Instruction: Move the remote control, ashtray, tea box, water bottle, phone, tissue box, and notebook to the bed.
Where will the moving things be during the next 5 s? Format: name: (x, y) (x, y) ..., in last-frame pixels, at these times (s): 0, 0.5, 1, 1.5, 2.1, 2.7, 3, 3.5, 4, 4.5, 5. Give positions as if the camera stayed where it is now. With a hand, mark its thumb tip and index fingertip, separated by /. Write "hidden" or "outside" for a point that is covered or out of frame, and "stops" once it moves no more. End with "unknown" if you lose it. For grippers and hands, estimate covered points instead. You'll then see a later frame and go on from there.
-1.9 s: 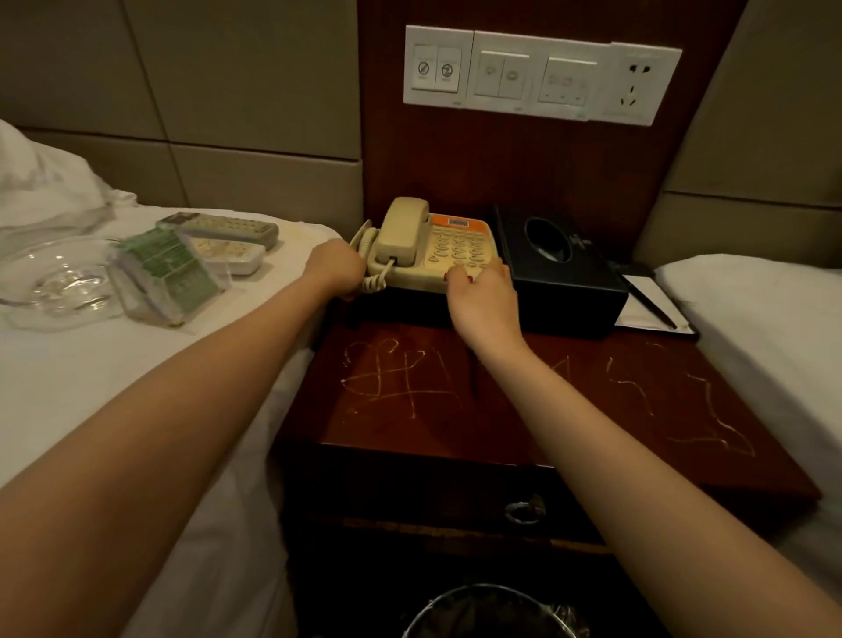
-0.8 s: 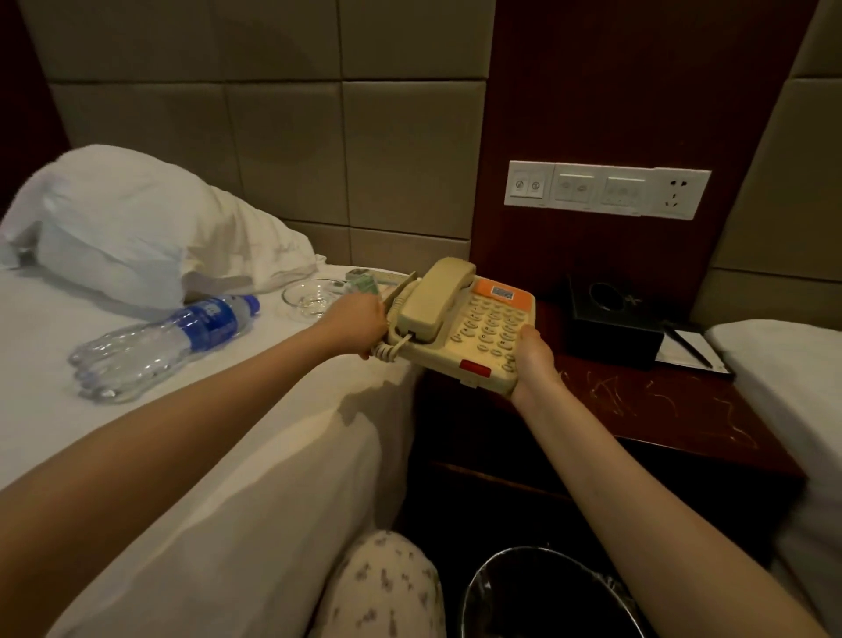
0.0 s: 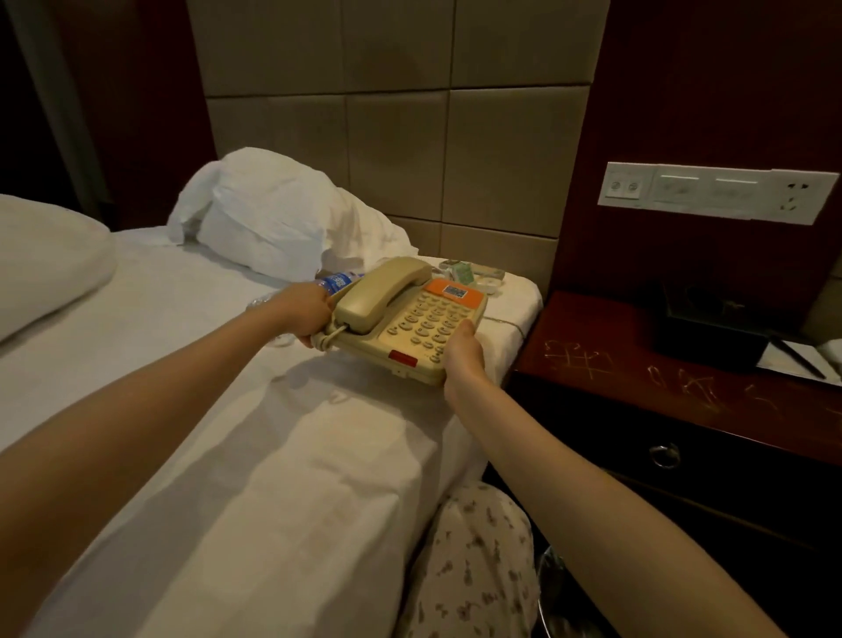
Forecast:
beige telephone: (405, 320) (387, 327) (406, 329) stops
black tissue box: (710, 326) (710, 326) (710, 326) (710, 326) (706, 318) (708, 310) (674, 279) (554, 274) (341, 323) (271, 401) (284, 396)
left hand: (325, 323)/(323, 316) (316, 328)/(316, 334) (446, 261)/(448, 260) (601, 301)/(610, 301) (667, 332)/(668, 312) (702, 323)/(695, 286) (693, 313)/(671, 257) (596, 306)/(544, 248) (399, 357)/(328, 296) (341, 428)/(270, 361) (423, 307)/(377, 286)
right hand: (464, 322)/(436, 335) (433, 315)/(420, 344) (516, 292)/(502, 329) (659, 316)/(646, 327) (705, 347)/(723, 305) (695, 344)/(704, 301) (675, 330)/(672, 274) (571, 327)/(547, 263) (382, 381)/(344, 300) (341, 445)/(289, 373) (432, 338)/(414, 303)

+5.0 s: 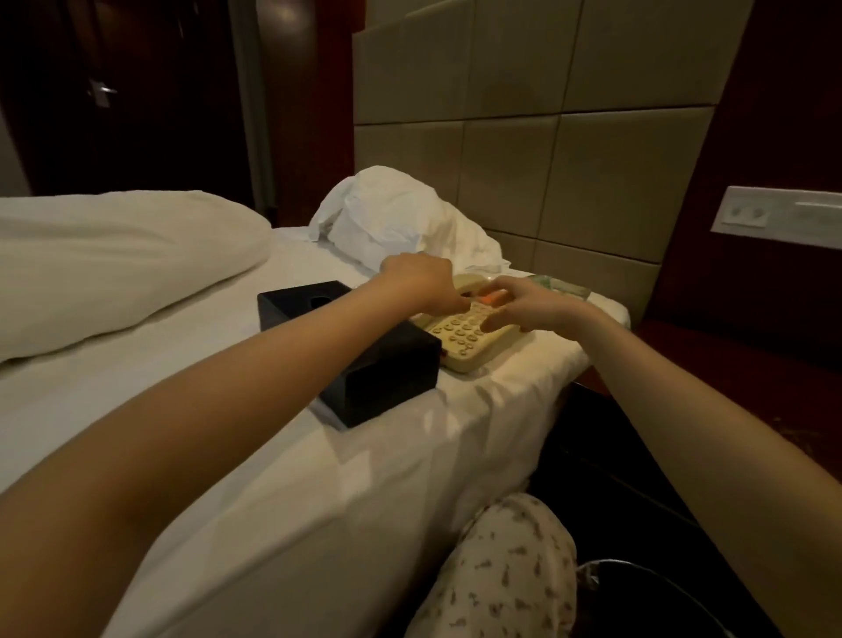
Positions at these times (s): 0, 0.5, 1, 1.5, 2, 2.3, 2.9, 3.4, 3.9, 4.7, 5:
notepad in black holder with pen: outside outside outside outside outside outside outside (651, 313) (469, 286) (213, 329) (224, 384)
left hand: (474, 298)/(443, 279) (645, 329)/(629, 314) (810, 380)/(791, 362) outside outside outside (828, 335)/(821, 337) (625, 319)/(636, 318) (448, 297)/(447, 287) (148, 356)/(159, 367) (154, 417)/(145, 442)
right hand: (481, 328)/(473, 298) (691, 331)/(679, 323) outside outside outside outside outside (689, 322)/(689, 320) (506, 297)/(504, 296) (241, 339)/(244, 337) (246, 386)/(245, 386)

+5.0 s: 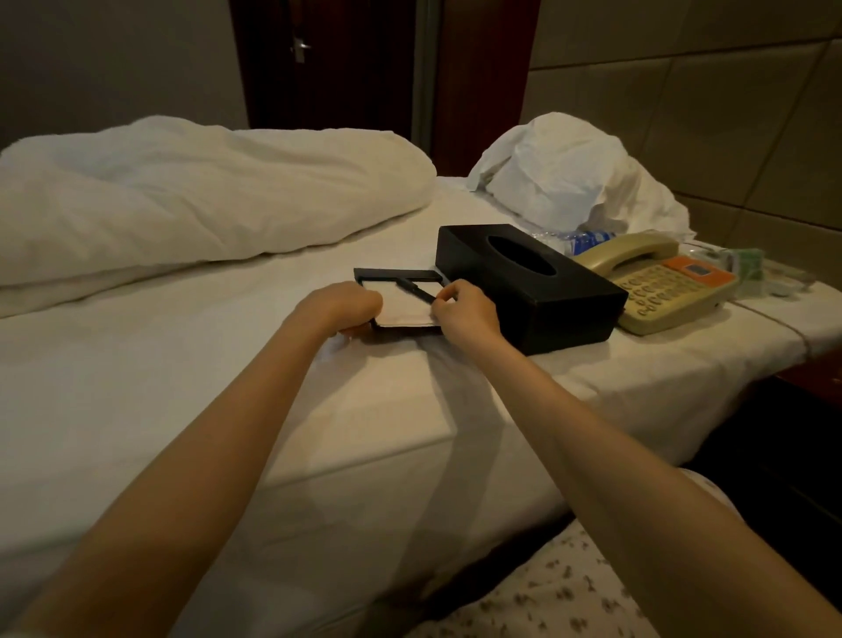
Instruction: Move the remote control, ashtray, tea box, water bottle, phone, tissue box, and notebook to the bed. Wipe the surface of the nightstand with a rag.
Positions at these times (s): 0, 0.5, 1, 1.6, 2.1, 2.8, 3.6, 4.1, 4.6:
left hand: (365, 309)/(362, 326) (388, 289)/(381, 301) (579, 231)/(583, 230) outside outside unknown
right hand: (434, 301)/(433, 300) (439, 303)/(455, 288) (614, 266)/(606, 264) outside outside unknown

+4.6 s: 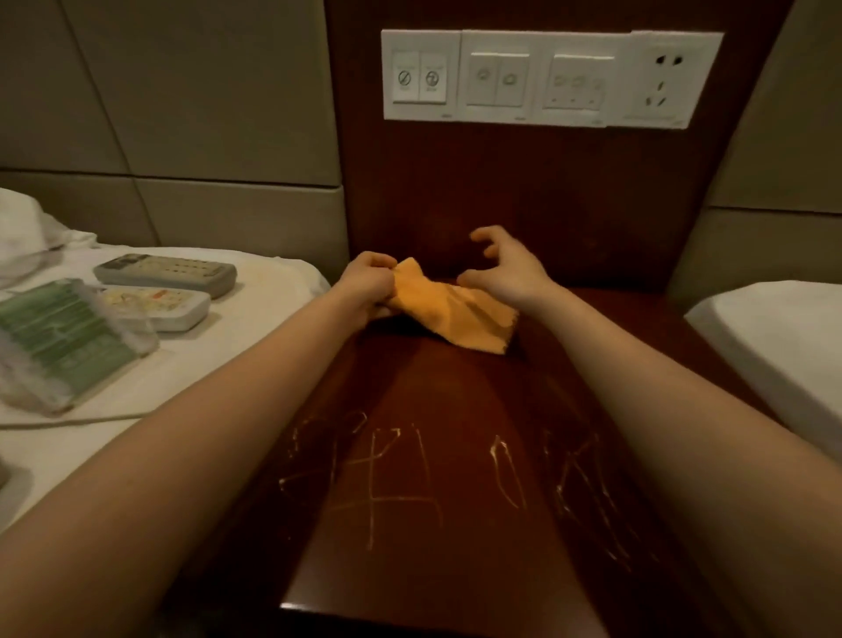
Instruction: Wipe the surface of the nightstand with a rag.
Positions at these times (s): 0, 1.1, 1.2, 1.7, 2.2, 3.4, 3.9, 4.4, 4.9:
orange rag: (454, 310) (356, 351) (348, 374) (316, 523) outside (497, 318) (478, 288) (477, 303) (487, 387)
left hand: (382, 293)/(397, 266) (343, 336)/(357, 326) (335, 355)/(351, 342) (328, 463)/(303, 478) outside (458, 293)/(475, 284) (459, 283)/(463, 275) (458, 296)/(463, 289) (460, 365)/(462, 343)
right hand: (457, 269)/(470, 231) (373, 341)/(370, 323) (369, 359)/(366, 340) (357, 457)/(348, 434) outside/(388, 635) (507, 297)/(484, 287) (490, 290)/(480, 279) (492, 301)/(479, 292) (505, 372)/(491, 355)

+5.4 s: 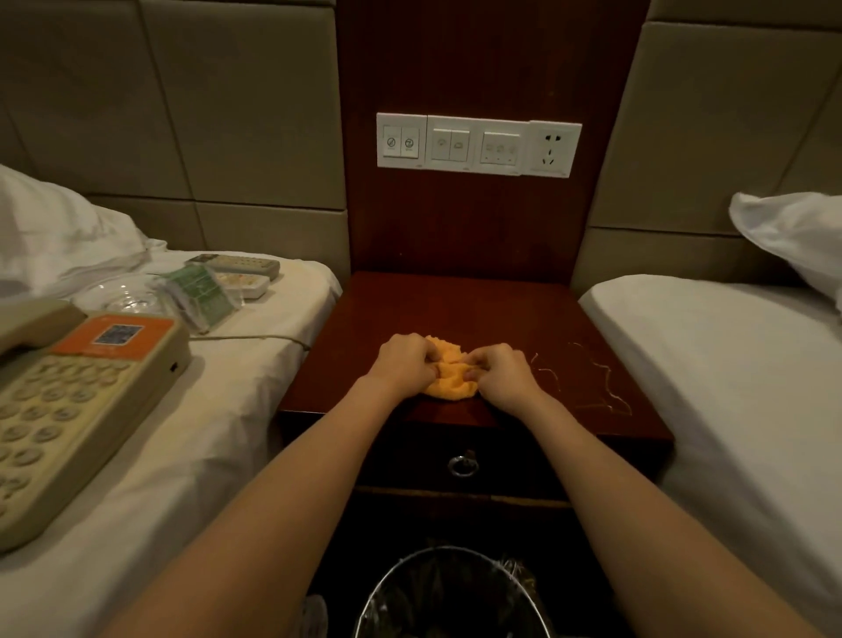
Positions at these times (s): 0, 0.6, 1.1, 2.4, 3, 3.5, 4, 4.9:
orange rag: (450, 371) (463, 465) (489, 400) (533, 288) (549, 314) (565, 364) (555, 410) (434, 402)
left hand: (435, 367)/(438, 355) (444, 452)/(452, 452) (466, 374)/(476, 369) (523, 283)/(526, 275) (535, 306)/(539, 301) (554, 359)/(553, 348) (545, 403)/(544, 395) (420, 392)/(428, 395)
right hand: (469, 372)/(460, 362) (484, 465)/(472, 459) (506, 384)/(490, 373) (544, 285)/(540, 279) (561, 310)/(554, 305) (583, 364)/(575, 359) (586, 415)/(565, 412) (457, 380)/(458, 378)

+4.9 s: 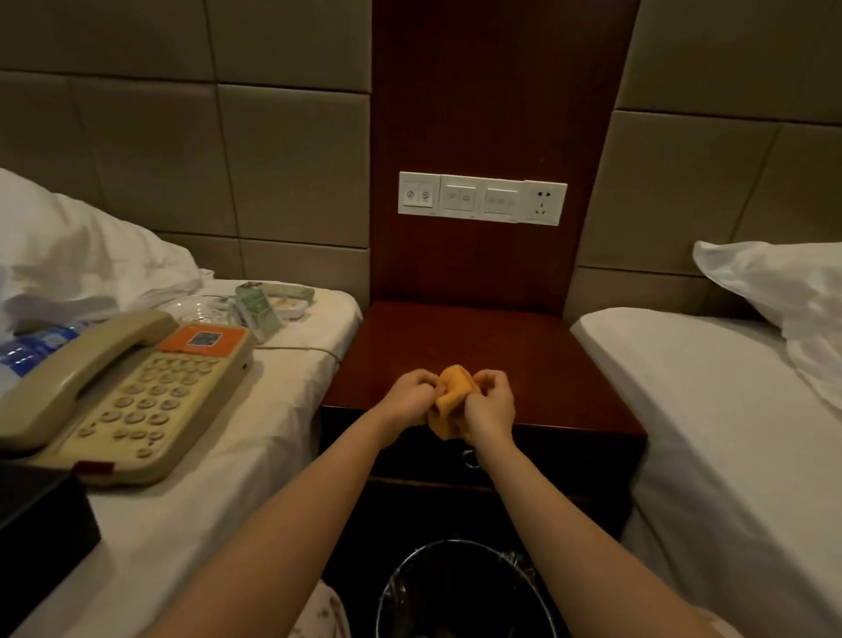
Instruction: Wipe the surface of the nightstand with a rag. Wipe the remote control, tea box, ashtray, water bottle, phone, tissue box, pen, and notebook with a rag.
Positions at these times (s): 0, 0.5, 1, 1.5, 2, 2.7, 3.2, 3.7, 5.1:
orange rag: (451, 399) (570, 374) (494, 384) (389, 404) (399, 323) (372, 313) (378, 315) (430, 288) (470, 493)
grey remote control: (280, 291) (280, 291) (280, 291) (280, 291) (280, 291) (270, 292) (287, 285) hidden (463, 574)
left hand: (439, 391)/(447, 393) (506, 388)/(517, 381) (435, 384)/(451, 376) (345, 360)/(359, 355) (333, 308)/(347, 300) (310, 299)/(298, 291) (313, 290)/(309, 281) (421, 285)/(415, 282) (456, 502)/(483, 517)
right hand: (470, 381)/(471, 379) (568, 378)/(567, 364) (489, 386)/(485, 391) (384, 398)/(375, 403) (394, 323)/(389, 323) (370, 316)/(368, 319) (379, 311)/(371, 306) (414, 289)/(420, 292) (459, 506)/(452, 476)

